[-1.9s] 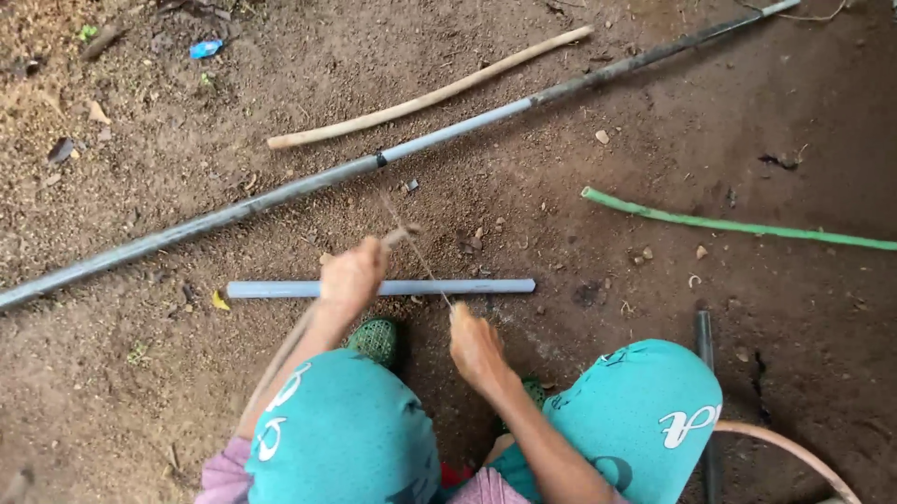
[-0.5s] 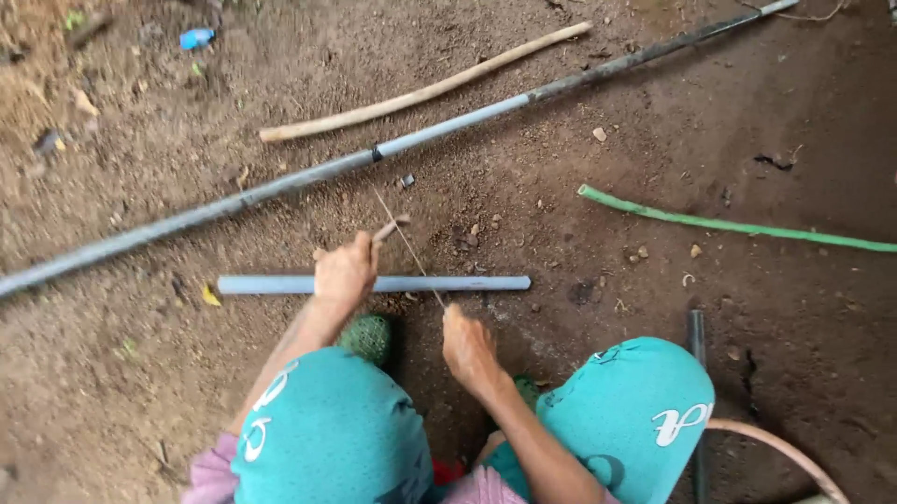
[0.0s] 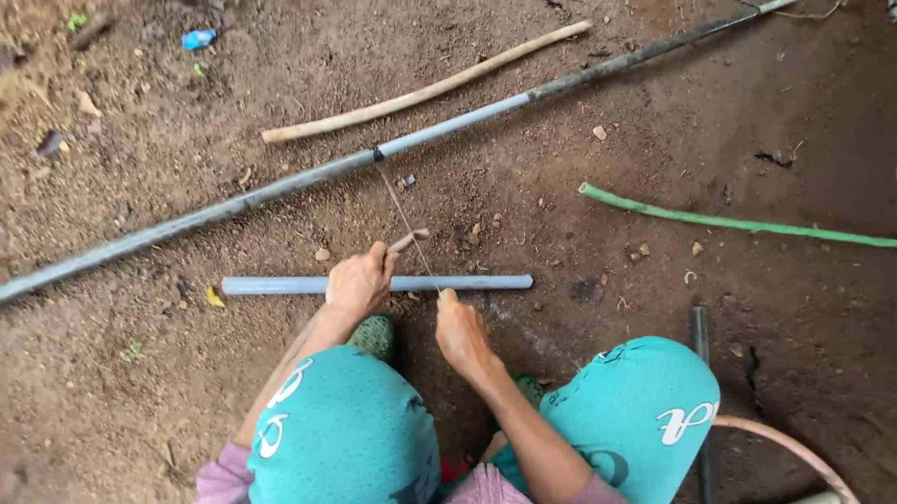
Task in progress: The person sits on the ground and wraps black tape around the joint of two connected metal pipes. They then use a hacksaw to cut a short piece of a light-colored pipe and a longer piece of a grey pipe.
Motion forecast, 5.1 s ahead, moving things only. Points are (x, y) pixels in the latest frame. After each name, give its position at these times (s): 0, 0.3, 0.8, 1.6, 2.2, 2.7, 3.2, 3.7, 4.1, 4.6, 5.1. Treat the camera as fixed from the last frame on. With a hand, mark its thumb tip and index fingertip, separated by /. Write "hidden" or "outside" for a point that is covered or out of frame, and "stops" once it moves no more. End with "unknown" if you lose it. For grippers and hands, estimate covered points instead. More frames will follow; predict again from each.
hacksaw blade: (411, 234) (413, 228) (409, 252) (407, 250) (414, 244) (409, 237) (423, 232) (421, 230) (417, 227) (416, 215) (422, 225)
kinked beige hose: (301, 336) (288, 355) (381, 237) (381, 233) (284, 328) (274, 321) (212, 334) (222, 296) (268, 308) (278, 318) (287, 329)
left hand: (395, 258)/(380, 265) (404, 260)/(388, 270) (381, 249)/(366, 261) (376, 246)/(364, 258) (381, 237)/(361, 257) (377, 239)/(357, 251) (383, 239)/(372, 250) (376, 211)/(358, 228) (382, 216)/(363, 228) (403, 236)/(384, 248) (402, 252)/(385, 256)
right hand: (442, 303)/(441, 312) (444, 294)/(443, 304) (448, 315)/(447, 325) (448, 318)/(445, 325) (451, 322)/(446, 327) (451, 318)/(447, 321) (466, 316)/(458, 314) (459, 315)/(458, 320) (459, 311)/(453, 313) (445, 286)/(446, 284) (450, 309)/(451, 302)

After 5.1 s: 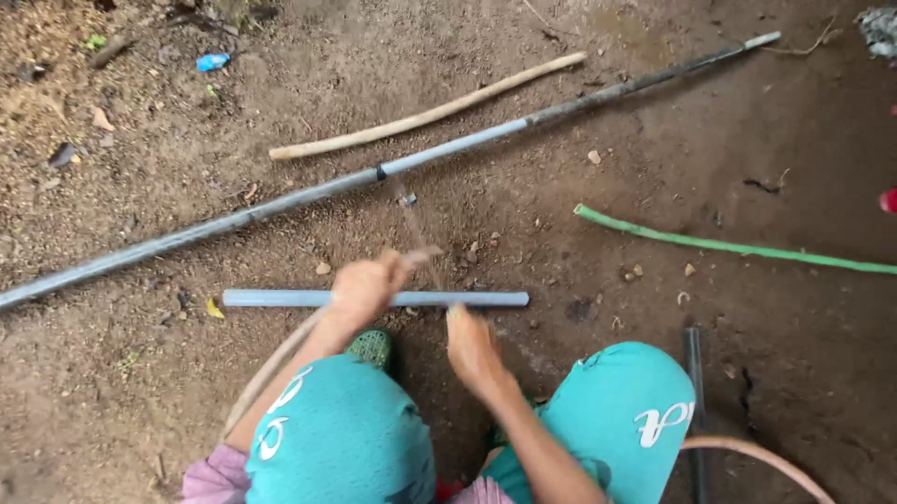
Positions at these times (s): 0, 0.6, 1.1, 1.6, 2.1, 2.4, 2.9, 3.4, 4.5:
hacksaw blade: (423, 242) (418, 239) (409, 252) (409, 233) (406, 253) (404, 254) (412, 241) (402, 251) (415, 252)
kinked beige hose: (290, 343) (291, 344) (288, 345) (289, 347) (301, 344) (395, 249) (300, 358) (396, 250) (407, 273)
left hand: (404, 268)/(387, 273) (401, 270)/(387, 276) (388, 255)/(372, 269) (406, 274)/(389, 281) (390, 256)/(372, 273) (390, 260)/(374, 272) (408, 276)/(392, 288) (398, 252)/(389, 278) (410, 272)/(405, 289)
right hand: (451, 325)/(452, 318) (443, 311)/(439, 315) (446, 320)/(442, 328) (439, 298)/(440, 306) (434, 325)/(436, 335) (435, 324)/(436, 334) (432, 307)/(434, 319) (434, 315)/(430, 329) (437, 309)/(432, 319)

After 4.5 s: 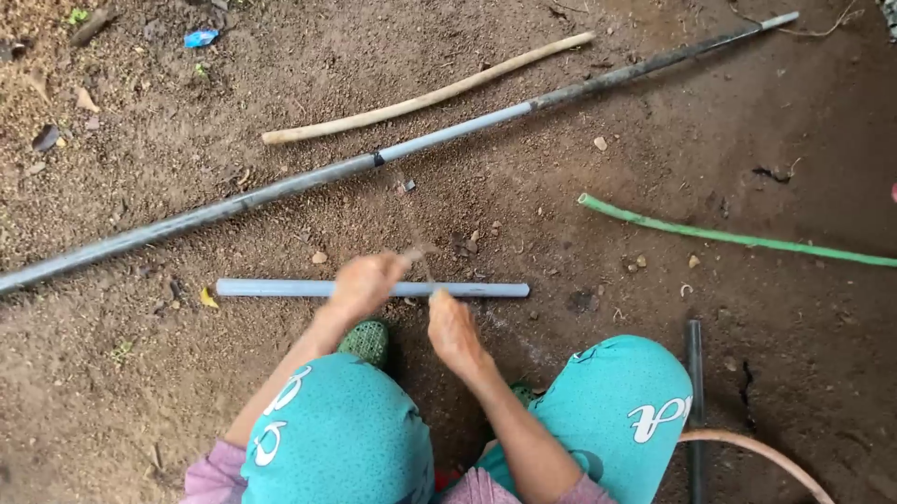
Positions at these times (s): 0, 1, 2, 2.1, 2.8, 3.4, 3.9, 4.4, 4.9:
hacksaw blade: (415, 238) (409, 225) (407, 243) (405, 244) (406, 250) (404, 252) (477, 188) (466, 181) (486, 171)
kinked beige hose: (406, 259) (299, 342) (263, 348) (262, 347) (269, 347) (272, 341) (254, 355) (257, 351) (263, 329)
left hand: (409, 258)/(403, 275) (396, 260)/(384, 266) (376, 253)/(369, 257) (376, 255)/(366, 253) (374, 254)/(367, 251) (370, 247)/(362, 243) (388, 261)/(384, 255) (412, 290)/(400, 289) (416, 295)/(414, 284)
right hand: (435, 296)/(430, 306) (438, 293)/(438, 302) (444, 304)/(441, 313) (438, 313)/(439, 320) (437, 314)/(435, 324) (437, 314)/(434, 327) (472, 281)/(463, 276) (447, 272)/(451, 276) (461, 285)/(464, 291)

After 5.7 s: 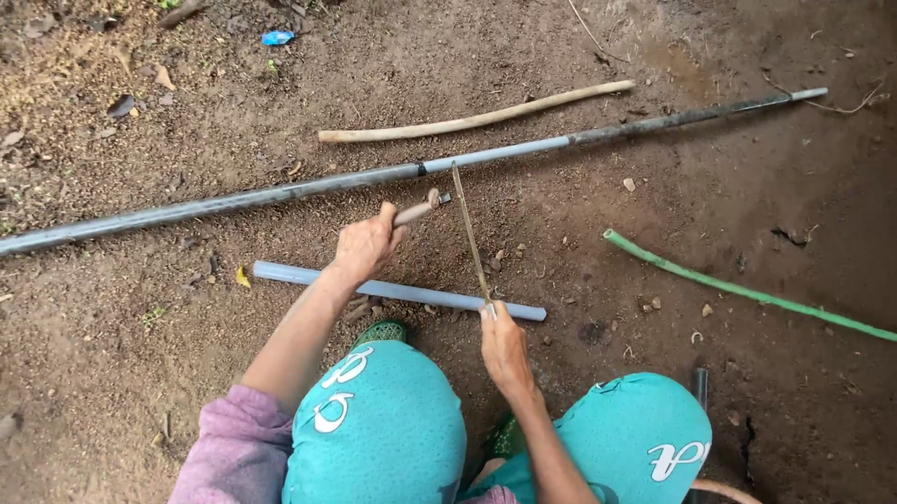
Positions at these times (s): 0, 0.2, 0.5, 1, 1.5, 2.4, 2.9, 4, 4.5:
hacksaw blade: (472, 238) (495, 232) (641, 247) outside outside (851, 468) (746, 261) (357, 160) (336, 155)
kinked beige hose: (412, 214) (397, 210) (370, 238) (311, 252) (339, 250) (252, 296) (240, 268) (195, 272) (179, 284)
short blue-grey pipe: (398, 291) (398, 291) (398, 291) (398, 291) (398, 291) (395, 280) (372, 222) (349, 214) (349, 214)
left hand: (398, 230)/(387, 225) (380, 243)/(372, 225) (360, 258)/(351, 257) (304, 264)/(296, 264) (327, 273)/(313, 255) (403, 265)/(406, 269) (400, 230)/(381, 209) (317, 174)/(305, 177) (314, 183)/(301, 186)
right hand: (488, 313)/(480, 313) (499, 316)/(497, 316) (601, 338)/(585, 338) outside outside (800, 447)/(780, 441) (655, 367)/(644, 361) (382, 219)/(380, 226) (368, 211)/(365, 215)

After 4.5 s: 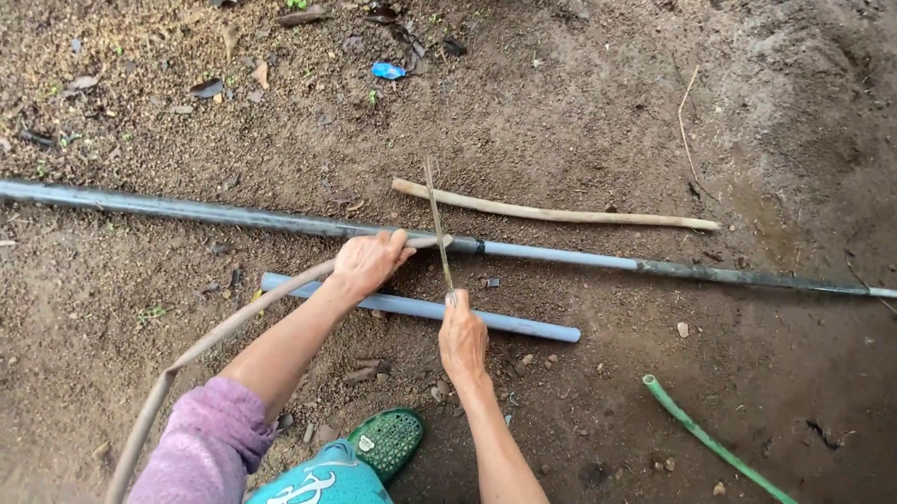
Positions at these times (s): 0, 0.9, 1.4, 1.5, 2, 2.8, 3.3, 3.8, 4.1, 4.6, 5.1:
hacksaw blade: (440, 232) (510, 326) (522, 348) (537, 336) (524, 346) (542, 338) (522, 340) (535, 331) (529, 328) (506, 339) (521, 331)
kinked beige hose: (245, 314) (302, 374) (326, 385) (324, 383) (347, 376) (340, 379) (348, 372) (335, 380) (332, 381) (334, 375) (307, 375)
left hand: (407, 250)/(394, 248) (479, 340)/(469, 334) (490, 353)/(484, 348) (487, 359)/(488, 354) (493, 349)/(484, 338) (498, 366)/(494, 356) (498, 342)/(483, 334) (496, 358)/(491, 351) (487, 355)/(484, 352) (482, 332)/(470, 323) (482, 356)/(478, 347)
right hand: (452, 300)/(446, 300) (513, 416)/(506, 412) (521, 433)/(512, 431) (524, 419)/(514, 416) (517, 431)/(510, 425) (527, 418)/(519, 410) (518, 423)/(503, 423) (522, 409)/(513, 405) (521, 410)/(511, 403) (503, 431)/(496, 430) (511, 411)/(504, 414)

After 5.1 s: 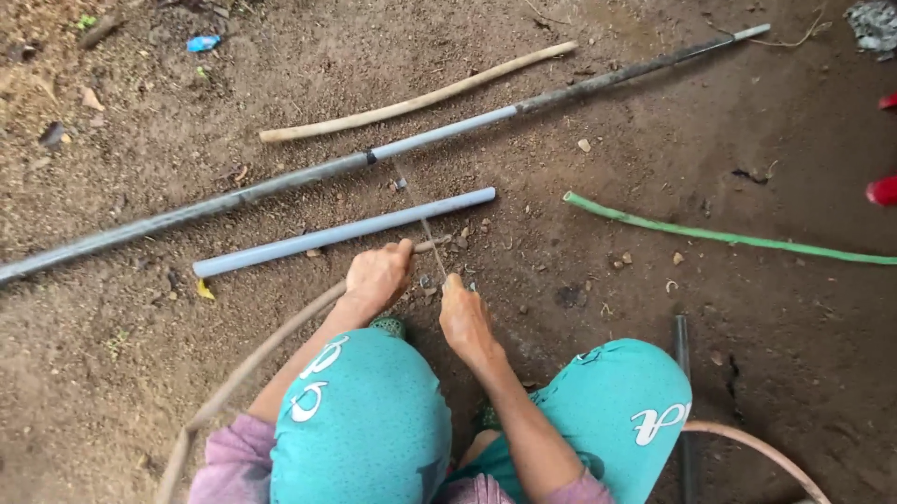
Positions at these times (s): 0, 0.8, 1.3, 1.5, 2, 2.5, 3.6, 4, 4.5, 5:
hacksaw blade: (422, 221) (417, 235) (413, 217) (430, 192) (483, 107) (470, 137) (351, 224) (373, 209) (407, 174) (373, 196)
kinked beige hose: (264, 350) (270, 354) (271, 344) (237, 322) (188, 259) (230, 276) (280, 413) (219, 393) (231, 319) (229, 307)
left hand: (410, 262)/(403, 258) (392, 251)/(390, 252) (397, 242)/(389, 248) (402, 226)/(398, 226) (445, 155)/(432, 149) (430, 177)/(433, 170) (369, 253)/(359, 250) (354, 229)/(345, 227) (376, 210)/(373, 198) (343, 197)/(330, 205)
right hand: (446, 288)/(447, 295) (444, 298)/(446, 308) (438, 281)/(438, 288) (454, 270)/(453, 278) (492, 208)/(477, 218) (486, 231)/(474, 233) (360, 298)/(373, 302) (409, 273)/(417, 278) (436, 259)/(429, 256) (420, 278)/(421, 285)

